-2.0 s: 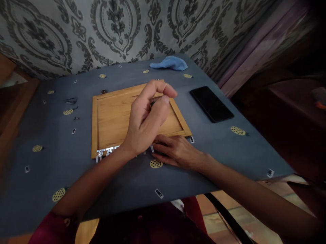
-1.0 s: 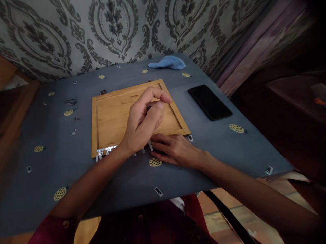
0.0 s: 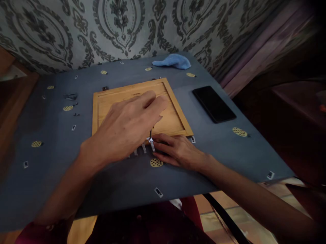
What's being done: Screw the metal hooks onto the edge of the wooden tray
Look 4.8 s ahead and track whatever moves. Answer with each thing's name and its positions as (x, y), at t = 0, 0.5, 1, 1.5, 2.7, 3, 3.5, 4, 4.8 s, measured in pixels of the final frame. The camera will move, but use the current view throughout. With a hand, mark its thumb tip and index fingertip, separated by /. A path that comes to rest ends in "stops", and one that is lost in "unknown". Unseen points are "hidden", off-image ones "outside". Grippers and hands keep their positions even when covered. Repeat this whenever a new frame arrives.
yellow and black screwdriver: (151, 131) hidden hidden hidden hidden hidden (141, 108) hidden hidden
left hand: (159, 117)/(159, 115) (161, 120)/(157, 117) (165, 122)/(158, 118) (163, 120)/(159, 118) (157, 119)/(157, 117) (157, 119)/(156, 119) (142, 100)/(145, 97) (143, 138)/(147, 135) (150, 150)/(147, 142)

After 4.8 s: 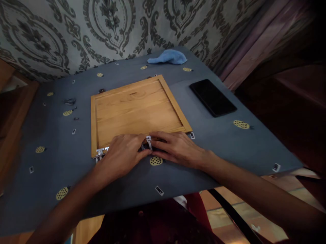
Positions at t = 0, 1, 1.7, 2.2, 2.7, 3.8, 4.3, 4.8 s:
yellow and black screwdriver: hidden hidden hidden hidden (144, 109) hidden (147, 126) (148, 137)
left hand: (148, 150)/(146, 141) (143, 142)/(139, 134) unknown

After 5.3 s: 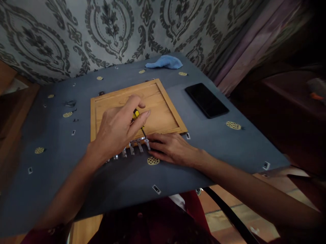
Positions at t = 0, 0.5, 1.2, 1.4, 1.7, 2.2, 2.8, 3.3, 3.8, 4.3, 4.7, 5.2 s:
yellow and black screwdriver: (139, 119) (143, 121) (139, 121) (142, 121) (143, 122) (143, 121) (144, 120) (144, 120) (148, 121) stops
left hand: (145, 111)/(142, 108) (146, 119)/(150, 110) (141, 120)/(146, 109) (144, 121)/(148, 111) (145, 121)/(150, 110) (144, 121)/(149, 110) (146, 124)/(150, 116) (150, 121)/(148, 100) (153, 123)/(155, 117) (153, 119)/(154, 110) (149, 119)/(154, 109) (150, 119)/(155, 110)

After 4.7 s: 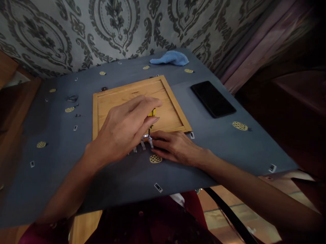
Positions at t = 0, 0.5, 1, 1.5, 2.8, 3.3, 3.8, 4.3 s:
yellow and black screwdriver: (152, 115) (153, 115) (153, 116) (153, 115) (154, 119) (154, 119) (156, 118) (155, 122)
left hand: (155, 116)/(161, 106) (156, 116)/(161, 107) (160, 118)/(159, 109) (156, 117)/(159, 109) (158, 120)/(164, 112) (157, 119)/(164, 110) (158, 120)/(162, 111) (161, 123)/(164, 116)

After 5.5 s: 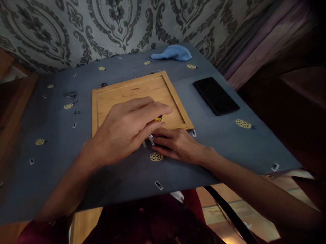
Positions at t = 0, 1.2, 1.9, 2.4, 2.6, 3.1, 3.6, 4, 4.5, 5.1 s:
yellow and black screwdriver: (158, 119) (157, 117) (148, 114) (152, 115) (154, 115) (156, 115) (154, 114) (157, 116) stops
left hand: (160, 119)/(171, 113) (160, 117)/(168, 110) (152, 110)/(159, 102) (155, 114)/(161, 107) (156, 114)/(162, 109) (160, 116)/(162, 110) (158, 115)/(160, 112) (162, 118)/(165, 111) (157, 115)/(168, 111) (160, 115)/(166, 106)

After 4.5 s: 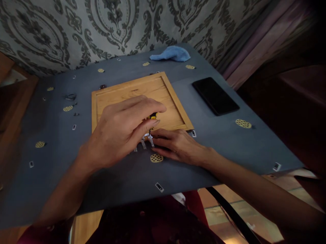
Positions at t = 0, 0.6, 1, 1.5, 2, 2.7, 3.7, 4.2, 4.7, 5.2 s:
yellow and black screwdriver: (153, 119) (155, 117) (154, 117) (156, 118) (155, 119) (145, 115) (151, 119) (153, 118) (155, 117) (155, 117)
left hand: (155, 117)/(167, 113) (159, 117)/(164, 107) (158, 117)/(165, 108) (156, 116)/(167, 110) (153, 117)/(168, 111) (148, 110)/(158, 102) (151, 115)/(164, 109) (159, 117)/(166, 112) (163, 117)/(165, 105) (161, 119)/(167, 110)

